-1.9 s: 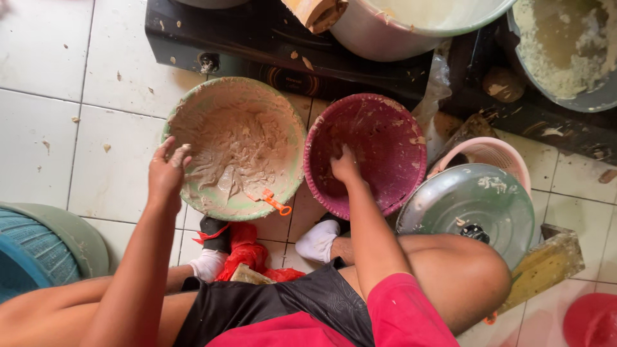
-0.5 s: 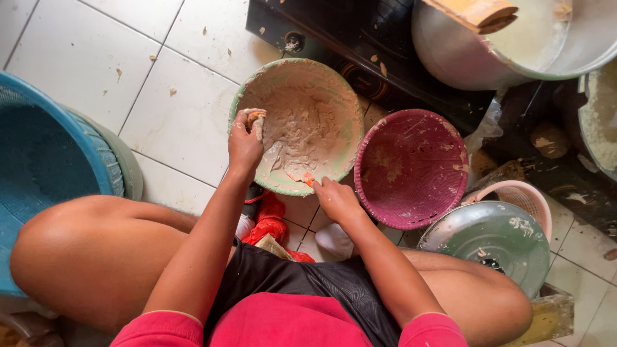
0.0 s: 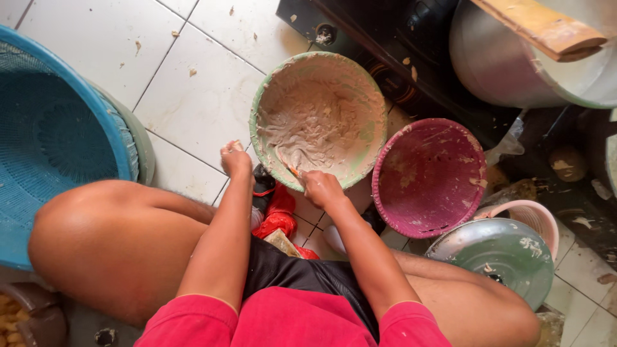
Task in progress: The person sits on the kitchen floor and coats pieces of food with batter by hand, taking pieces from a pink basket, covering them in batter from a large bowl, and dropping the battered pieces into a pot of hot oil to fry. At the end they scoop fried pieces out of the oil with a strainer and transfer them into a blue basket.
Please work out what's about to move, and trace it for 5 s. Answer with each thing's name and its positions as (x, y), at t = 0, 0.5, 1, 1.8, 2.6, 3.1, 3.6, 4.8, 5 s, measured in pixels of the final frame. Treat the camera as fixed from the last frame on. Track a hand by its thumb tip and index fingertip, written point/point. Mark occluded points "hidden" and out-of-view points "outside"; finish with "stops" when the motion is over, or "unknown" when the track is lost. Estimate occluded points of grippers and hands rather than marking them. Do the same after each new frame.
small orange spatula: (290, 168) (295, 160) (369, 144) (344, 155) (355, 150) (370, 146) (376, 151) (339, 191) (339, 191)
wire strainer with bamboo handle: (530, 21) (530, 21) (530, 21) (530, 21) (530, 21) (530, 21) (530, 21) (530, 21) outside
small piece of tofu: (236, 147) (238, 134) (350, 159) (327, 130) (338, 138) (354, 134) (342, 127) hidden hidden
left hand: (233, 143)/(232, 140) (242, 132)/(233, 129) (339, 171)/(343, 165) (324, 131)/(320, 130) (335, 133)/(329, 115) (346, 150)/(340, 109) (350, 140)/(341, 97) (315, 136)/(337, 85) (334, 169)/(349, 136)
right hand: (309, 182)/(305, 179) (300, 182)/(297, 174) (352, 160)/(350, 162) (355, 167)/(332, 177) (359, 166)/(353, 169) (377, 166)/(371, 168) (381, 168)/(383, 166) (557, 22)/(472, 20) outside

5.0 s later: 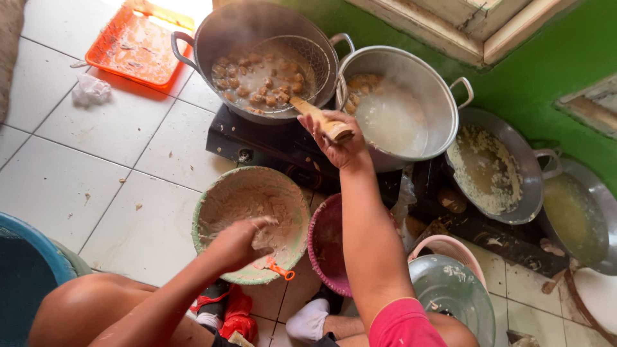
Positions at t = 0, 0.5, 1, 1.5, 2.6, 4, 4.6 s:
wire strainer with bamboo handle: (304, 106) (297, 88) (371, 65) (452, 114) (420, 149) (369, 105) outside
large batch of cooked battered pieces: (361, 89) (361, 89) (361, 89) (361, 89) (366, 102) (377, 82) (25, 170)
left hand: (268, 251)/(274, 221) (273, 289)/(284, 258) (294, 285)/(305, 258) (299, 293)/(308, 265) (299, 326)/(307, 284) outside outside
right hand: (328, 109)/(305, 114) (303, 166)/(310, 137) (360, 180)/(389, 134) (423, 207)/(446, 177) (450, 210)/(439, 205) (456, 187)/(446, 184) (275, 246)/(259, 241)

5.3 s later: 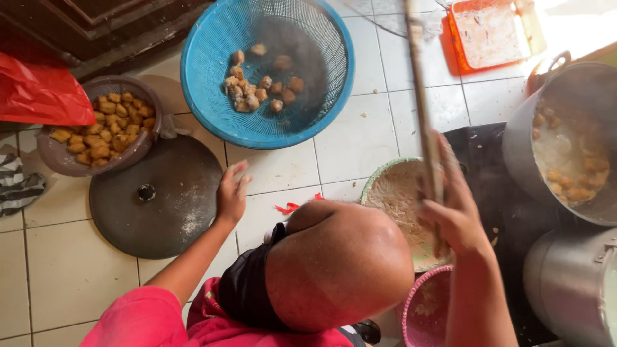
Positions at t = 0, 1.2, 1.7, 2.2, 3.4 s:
wire strainer with bamboo handle: (417, 63) outside outside outside (426, 67)
small batch of cooked battered pieces: hidden outside outside outside (349, 36)
left hand: (247, 174)/(245, 161) (423, 317)/(444, 308) (419, 315)/(443, 305) (413, 309)/(441, 301) (177, 185)/(168, 182)
right hand: (423, 215)/(442, 142) outside outside outside (491, 230)/(464, 192)

